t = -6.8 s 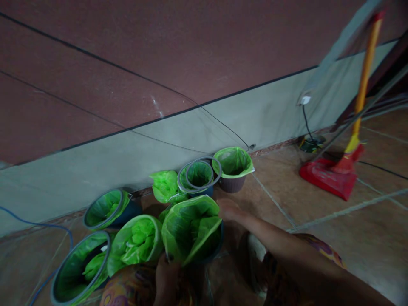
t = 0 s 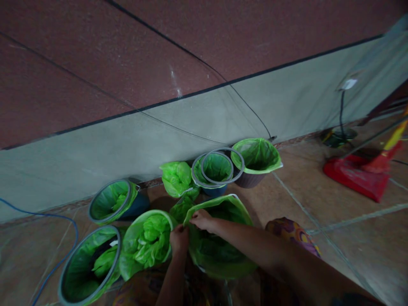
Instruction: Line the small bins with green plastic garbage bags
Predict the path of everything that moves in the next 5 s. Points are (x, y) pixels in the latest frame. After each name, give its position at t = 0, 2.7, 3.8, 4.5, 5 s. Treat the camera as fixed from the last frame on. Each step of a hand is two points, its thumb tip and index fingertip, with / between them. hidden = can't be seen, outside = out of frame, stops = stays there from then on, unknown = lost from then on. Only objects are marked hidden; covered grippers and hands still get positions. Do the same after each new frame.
green drawstring garbage bag: (221, 238) (222, 235) (230, 227) (226, 234) (226, 233)
left hand: (185, 227)/(188, 229) (191, 247)/(190, 250) (218, 213)/(220, 206) (210, 206)/(211, 211) (211, 206)/(213, 208)
right hand: (191, 223)/(192, 226) (219, 191)/(212, 189) (208, 193)/(210, 200) (214, 212)/(210, 210) (205, 207)/(206, 209)

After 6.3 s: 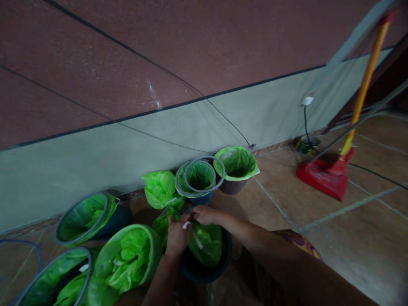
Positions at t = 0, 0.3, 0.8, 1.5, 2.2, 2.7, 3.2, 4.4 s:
left hand: (190, 225)/(195, 221) (189, 222)/(193, 218) (185, 222)/(189, 226) (193, 217)/(191, 215) (186, 212)/(187, 215) (188, 214)/(187, 215) (191, 215)/(190, 216) (191, 218)/(190, 213)
right hand: (193, 219)/(189, 224) (194, 224)/(186, 225) (198, 208)/(194, 211) (190, 210)/(188, 216) (189, 223)/(189, 211) (202, 228)/(200, 227) (197, 218)/(192, 217) (193, 220)/(190, 225)

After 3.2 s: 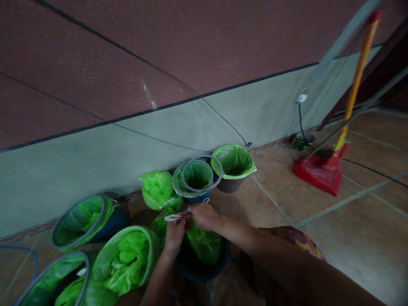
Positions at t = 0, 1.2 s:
right hand: (195, 218)/(191, 216) (191, 219)/(188, 225)

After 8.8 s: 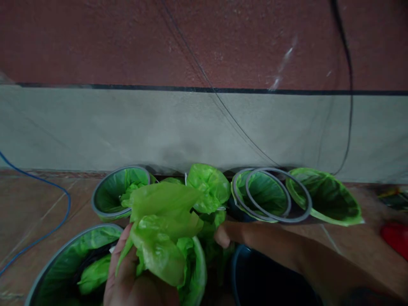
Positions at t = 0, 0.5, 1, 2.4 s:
crumpled green garbage bag: hidden (173, 224) (194, 219) hidden

